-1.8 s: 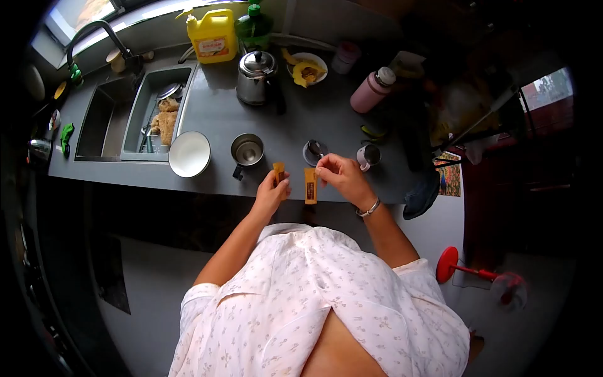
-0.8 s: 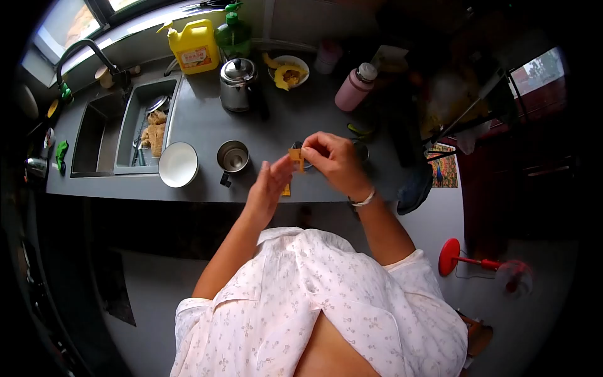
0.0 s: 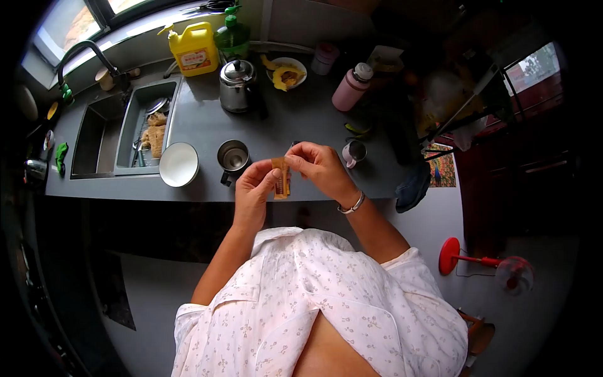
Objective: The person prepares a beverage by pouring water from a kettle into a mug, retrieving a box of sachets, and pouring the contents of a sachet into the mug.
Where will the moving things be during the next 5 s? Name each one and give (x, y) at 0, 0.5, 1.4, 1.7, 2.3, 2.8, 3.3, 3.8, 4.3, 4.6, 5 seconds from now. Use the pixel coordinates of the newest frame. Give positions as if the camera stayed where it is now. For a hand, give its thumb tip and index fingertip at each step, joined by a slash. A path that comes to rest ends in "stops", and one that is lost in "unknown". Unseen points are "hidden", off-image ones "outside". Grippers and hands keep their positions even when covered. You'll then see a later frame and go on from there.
yellow drink sachet: (281, 178) (255, 190) (238, 203) (239, 210) (246, 201) (245, 197) (242, 199) (239, 200) (236, 201) (250, 195) hidden
left hand: (275, 170)/(278, 163) (248, 174)/(250, 171) (224, 178)/(229, 178) (227, 190)/(228, 188) (247, 205)/(241, 202) (247, 202)/(243, 198) (241, 209)/(237, 202) (236, 214)/(232, 207) (235, 208)/(234, 200) (250, 200)/(246, 194) (255, 210)/(254, 202)
right hand: (289, 160)/(288, 162) (262, 166)/(261, 166) (238, 167)/(238, 175) (232, 184)/(235, 186) (247, 197)/(250, 200) (250, 193)/(250, 194) (245, 205)/(242, 197) (239, 211)/(247, 208) (240, 202)/(245, 199) (254, 191)/(254, 194) (262, 205)/(263, 199)

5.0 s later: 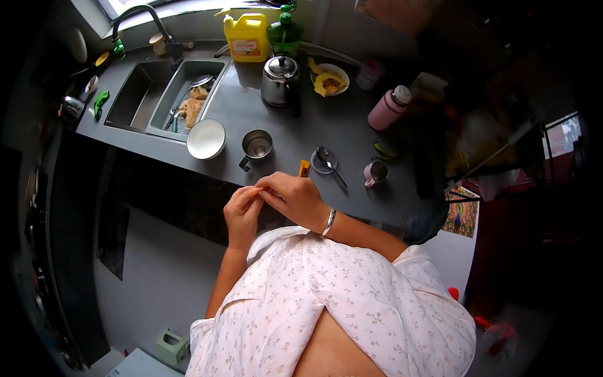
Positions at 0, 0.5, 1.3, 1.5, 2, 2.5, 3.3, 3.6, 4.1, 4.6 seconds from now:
yellow drink sachet: hidden hidden (280, 201) (286, 206) (287, 205) (293, 203) (193, 216) (178, 218) (175, 205) (166, 202)
black steel mug with handle: (257, 145) (257, 145) (257, 145) (257, 145) (257, 145) (257, 145) (257, 145) (258, 147) (252, 145) (184, 179)
left hand: (260, 197)/(260, 190) (258, 208)/(256, 202) (276, 201)/(275, 197) (278, 200)/(279, 196) (274, 205)/(273, 199) (281, 202)/(281, 196) (181, 215)/(182, 211) (165, 217)/(168, 213) (164, 202)/(167, 199) (154, 200)/(156, 197)
right hand: (264, 194)/(267, 188) (261, 208)/(266, 202) (280, 187)/(278, 193) (301, 175)/(296, 181) (366, 197)/(361, 200) (394, 196)/(395, 198) (244, 181)/(246, 170) (238, 166)/(241, 168) (262, 158)/(262, 167) (181, 183)/(202, 195)

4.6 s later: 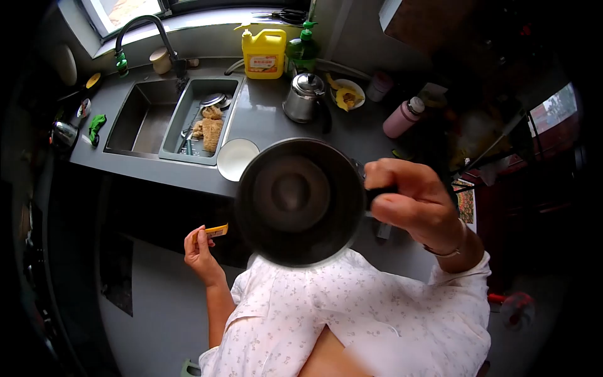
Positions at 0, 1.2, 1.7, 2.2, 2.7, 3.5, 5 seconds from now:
yellow drink sachet: (216, 232) (209, 230) (211, 226) (212, 224) (211, 224) (216, 229) (266, 236)
black steel mug with handle: (301, 202) (325, 298) (342, 293) (349, 290) (352, 292) (342, 290) (306, 168)
left hand: (201, 232)/(202, 227) (196, 229)/(199, 225) (198, 226)/(200, 222) (199, 224)/(201, 220) (199, 224)/(200, 220) (201, 227)/(203, 223) (256, 235)/(257, 230)
right hand: (373, 202)/(381, 211) (458, 362)/(465, 325) (475, 358)/(485, 329) (483, 354)/(492, 324) (486, 358)/(497, 329) (458, 299)/(460, 267) (308, 188)/(305, 194)

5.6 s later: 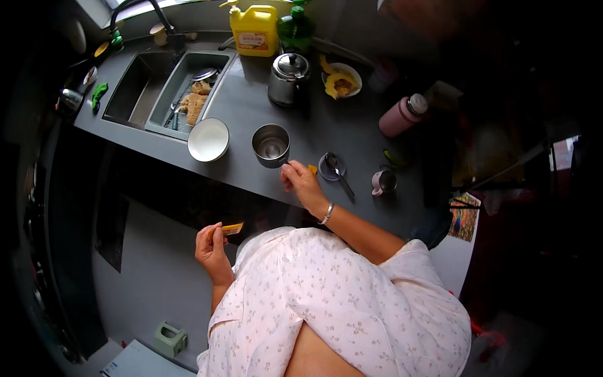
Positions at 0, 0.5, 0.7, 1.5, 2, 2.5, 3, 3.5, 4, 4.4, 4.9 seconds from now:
yellow drink sachet: (231, 230) (219, 238) (218, 238) (213, 236) (201, 239) (211, 233) (224, 222) (231, 189) (240, 163) (248, 155) (258, 146)
black steel mug with handle: (270, 146) (228, 147) (209, 165) (200, 190) (190, 277) (236, 179) (265, 159) (272, 152) stops
left hand: (218, 230)/(219, 226) (207, 239)/(209, 235) (204, 240)/(206, 236) (200, 239)/(203, 235) (197, 238)/(199, 234) (199, 235)/(201, 231) (210, 221)/(213, 216) (227, 181)/(230, 175) (248, 163)/(246, 164) (259, 152)/(254, 148) (251, 155)/(246, 147)
right hand: (285, 166)/(283, 178) (281, 165)/(283, 182) (279, 186)/(281, 201) (288, 200)/(296, 215) (317, 268)/(325, 249) (294, 170)/(305, 185) (291, 166)/(293, 175) (291, 166)/(290, 174) (295, 160)/(295, 156) (260, 146)/(259, 139) (275, 138)/(274, 135)

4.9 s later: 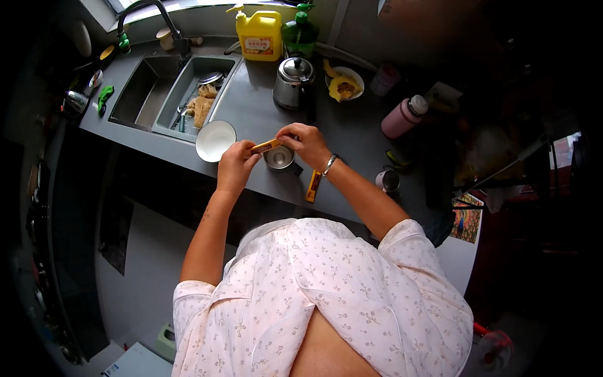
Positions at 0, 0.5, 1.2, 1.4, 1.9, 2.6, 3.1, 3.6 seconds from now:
left hand: (259, 155)/(253, 148) (262, 152)/(260, 142) (267, 150)/(265, 141) (266, 150)/(265, 142) (273, 148)/(272, 129) (274, 146)/(271, 135) (270, 145)/(268, 136) (266, 154)/(263, 147)

